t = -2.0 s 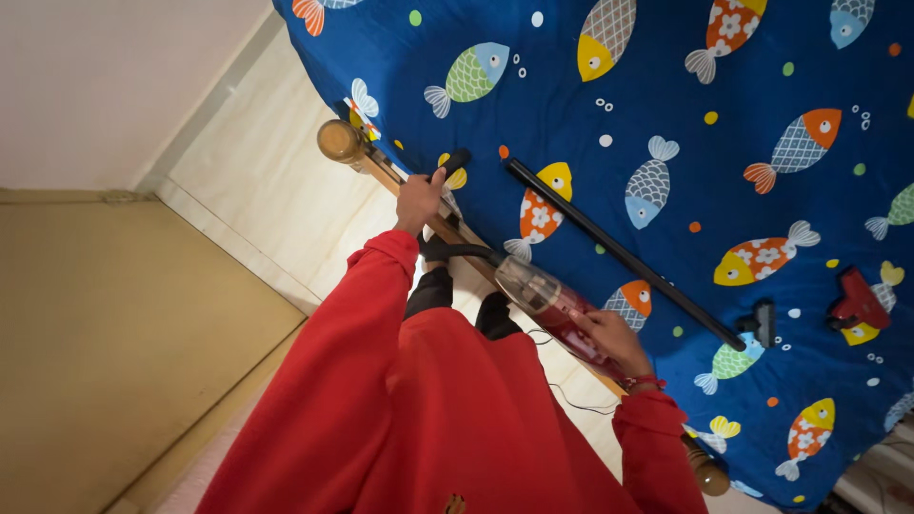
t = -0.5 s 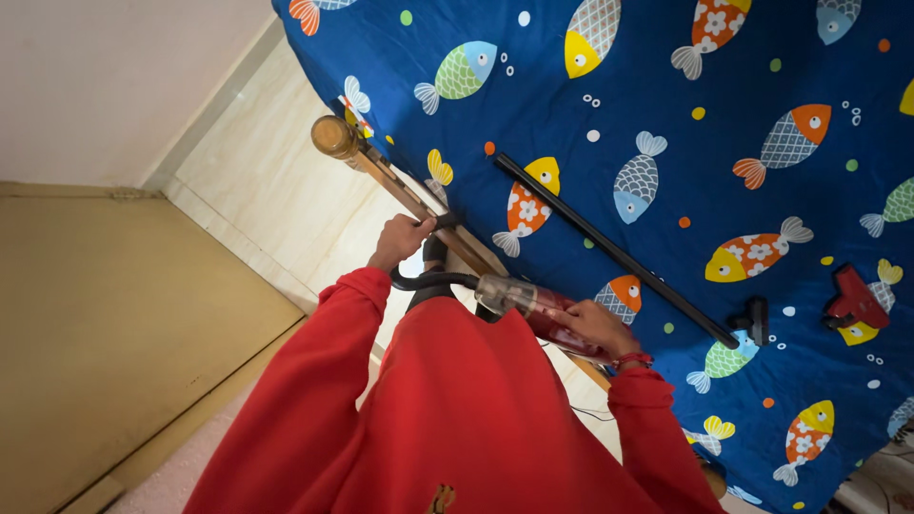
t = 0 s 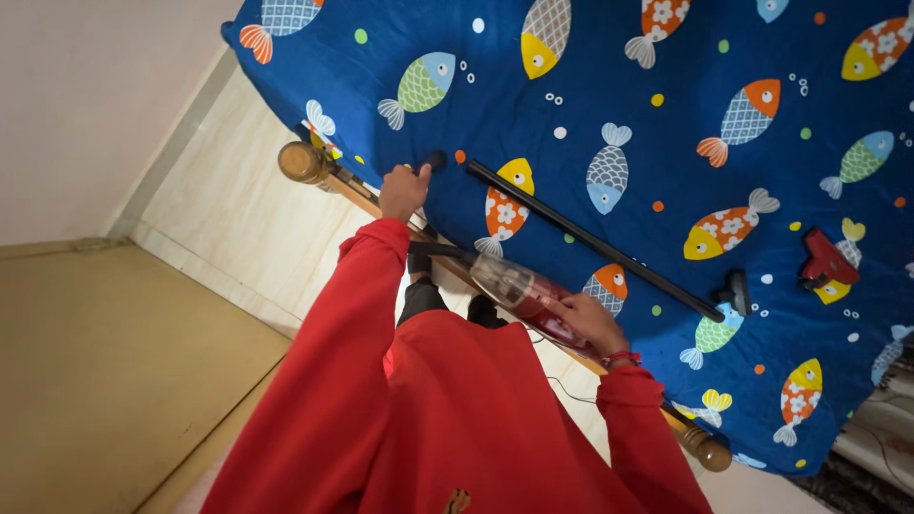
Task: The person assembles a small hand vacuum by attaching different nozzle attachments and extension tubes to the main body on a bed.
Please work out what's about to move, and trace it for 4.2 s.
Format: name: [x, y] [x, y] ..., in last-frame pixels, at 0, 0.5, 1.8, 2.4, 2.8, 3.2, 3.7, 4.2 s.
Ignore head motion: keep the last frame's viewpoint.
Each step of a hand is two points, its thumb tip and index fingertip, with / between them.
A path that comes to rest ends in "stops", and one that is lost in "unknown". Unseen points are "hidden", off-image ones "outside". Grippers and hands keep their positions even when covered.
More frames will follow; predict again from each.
red handheld vacuum with black hose: [526, 296] [498, 304] [505, 296] [502, 310] [506, 295] [495, 288] [477, 285] [454, 291]
left hand: [429, 162]/[412, 175] [408, 166]/[395, 182] [433, 166]/[414, 173] [426, 195]/[400, 197] [429, 168]/[408, 175] [427, 162]/[407, 168] [425, 173]/[407, 172] [395, 176]/[379, 186]
right hand: [545, 299]/[563, 325] [516, 308]/[534, 334] [522, 302]/[540, 329] [518, 313]/[540, 338] [521, 302]/[541, 329] [509, 301]/[523, 328] [490, 295]/[506, 323] [468, 297]/[488, 320]

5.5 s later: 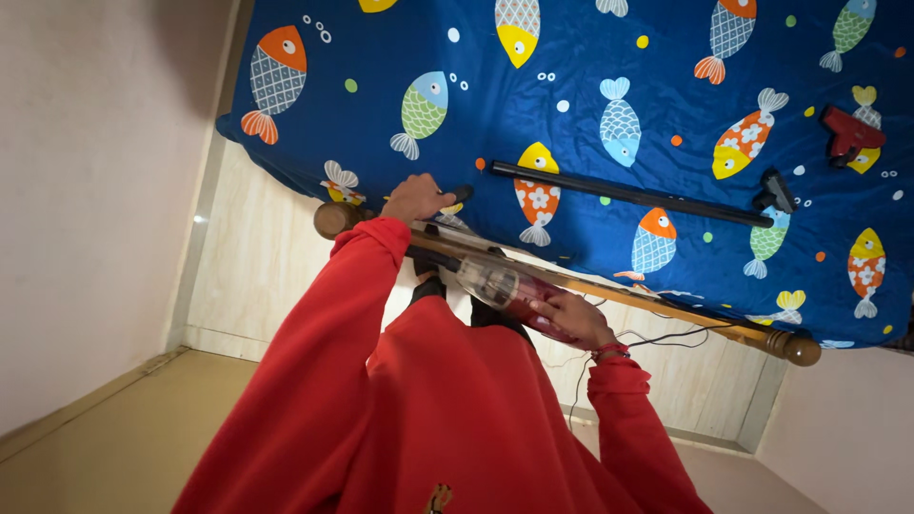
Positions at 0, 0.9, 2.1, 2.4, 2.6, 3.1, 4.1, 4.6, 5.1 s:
red handheld vacuum with black hose: [514, 291] [500, 326] [401, 292] [391, 280] [397, 271] [386, 271] [335, 206] [321, 248] [234, 262]
left hand: [454, 200]/[430, 197] [459, 185]/[438, 181] [371, 195]/[349, 194] [356, 152]/[336, 163] [337, 127]/[322, 143] [294, 159]/[281, 167] [264, 77]/[249, 95] [278, 85]/[260, 98] [315, 81]/[300, 82]
right hand: [531, 305]/[543, 315] [512, 337]/[519, 345] [414, 312]/[423, 327] [408, 302]/[422, 314] [416, 291]/[433, 301] [403, 284]/[423, 298] [358, 235]/[378, 252] [342, 268]/[355, 290] [248, 291]/[250, 314]

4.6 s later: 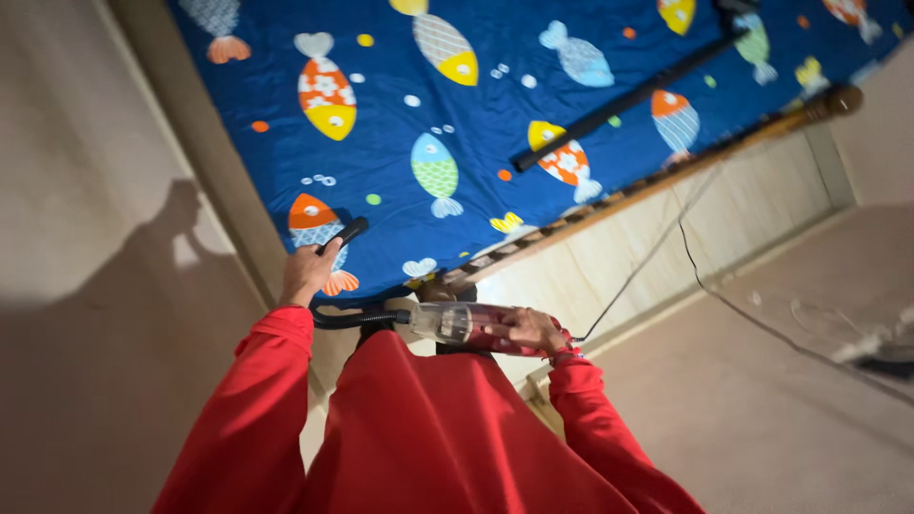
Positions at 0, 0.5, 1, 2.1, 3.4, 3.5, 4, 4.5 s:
red handheld vacuum with black hose: [471, 326] [435, 375] [406, 434] [432, 265] [420, 210] stops
left hand: [338, 241]/[327, 260] [368, 216]/[351, 225] [393, 266]/[373, 268] [332, 131]/[318, 103] [644, 276]/[659, 233] [669, 270]/[688, 229] [780, 198]/[783, 170] [833, 122]/[834, 110]
right hand: [488, 327]/[504, 335] [454, 397]/[461, 412] [418, 458]/[422, 487] [441, 283]/[457, 289] [681, 285]/[714, 267] [705, 284]/[740, 268] [816, 238]/[845, 226] [853, 175]/[875, 163]

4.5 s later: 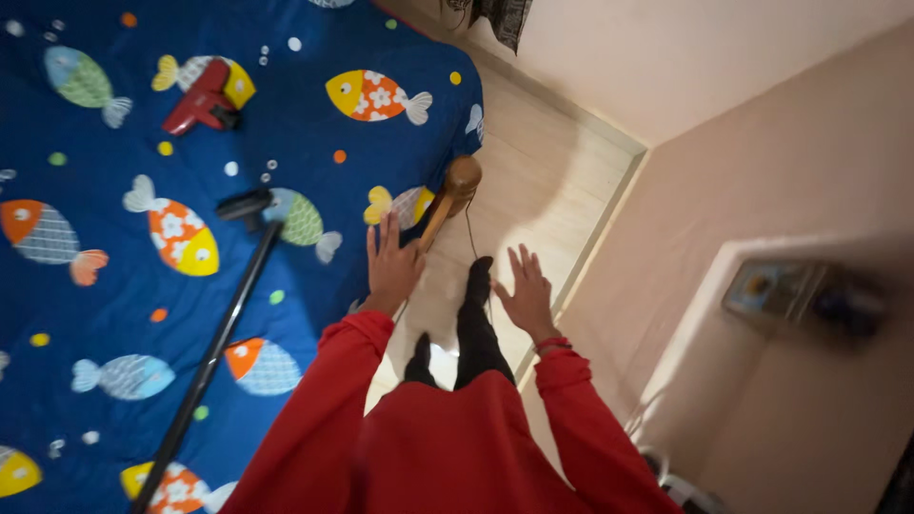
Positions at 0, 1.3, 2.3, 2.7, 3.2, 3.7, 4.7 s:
left hand: [422, 262]/[417, 245] [500, 177]/[499, 174] [437, 255]/[411, 223] [346, 342]/[308, 318] outside outside outside
right hand: [494, 285]/[513, 252] [516, 199]/[547, 155] [477, 230]/[479, 187] [382, 306]/[371, 262] [281, 454]/[258, 414] outside outside

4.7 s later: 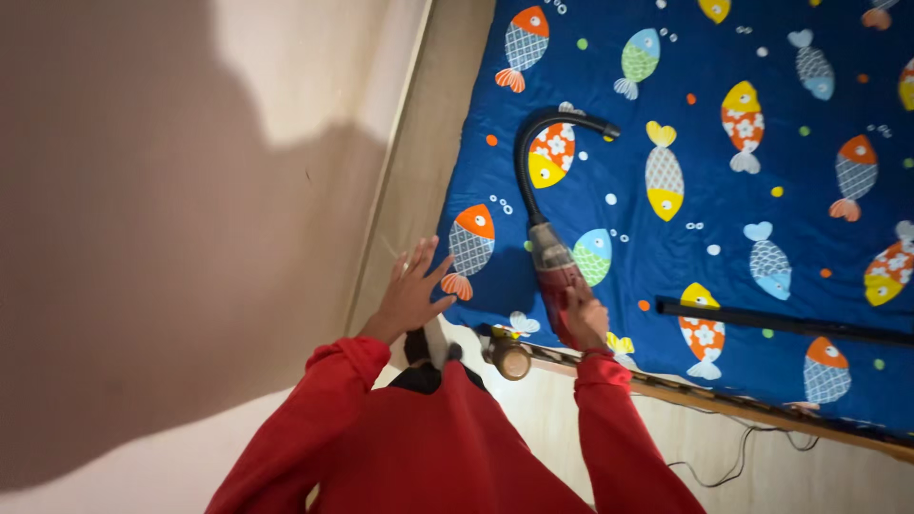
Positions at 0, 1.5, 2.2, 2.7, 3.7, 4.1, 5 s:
red handheld vacuum with black hose: [557, 274] [475, 302] [478, 283] [467, 282] [456, 248] [455, 234] [468, 251]
left hand: [452, 300]/[451, 256] [545, 191]/[548, 160] [532, 203]/[517, 200] [513, 203]/[498, 195] [481, 149]/[468, 148] [465, 144]/[455, 134] [471, 160]/[465, 148]
right hand: [568, 292]/[578, 275] [480, 338]/[463, 358] [473, 301]/[483, 319] [460, 298]/[472, 318] [455, 260]/[460, 283] [451, 244]/[463, 258] [467, 273]/[478, 277]

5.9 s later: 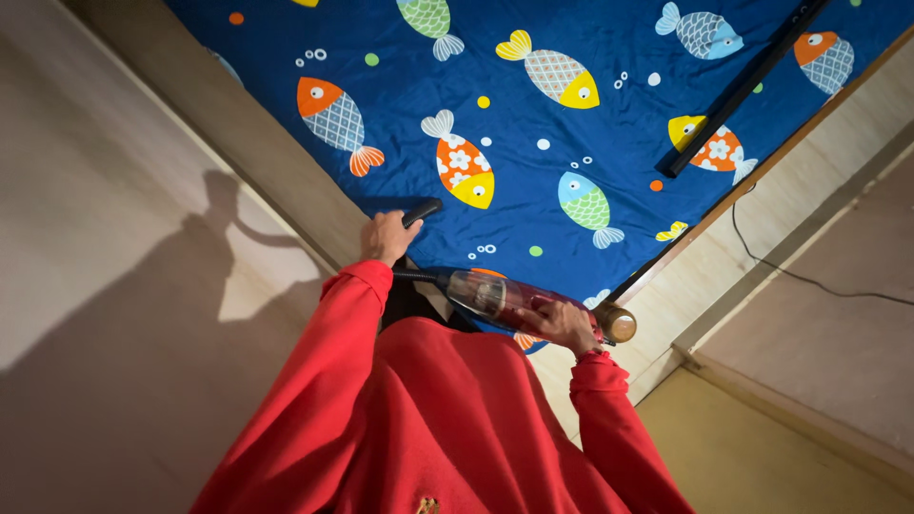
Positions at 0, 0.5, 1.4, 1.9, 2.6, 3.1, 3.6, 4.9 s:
red handheld vacuum with black hose: [507, 300] [463, 284] [438, 282] [434, 275] [438, 269] [474, 264] [490, 272] [498, 231]
left hand: [421, 222]/[403, 223] [380, 186]/[376, 204] [347, 176]/[362, 205] [354, 175]/[366, 205] [378, 155]/[384, 190] [395, 148]/[408, 185] [419, 120]/[431, 160] [423, 95]/[429, 136]
right hand: [524, 322]/[520, 312] [484, 312]/[483, 299] [461, 308]/[466, 300] [453, 303]/[446, 286] [458, 300]/[467, 283] [491, 292]/[498, 278] [510, 281]/[518, 271] [538, 251]/[544, 257]

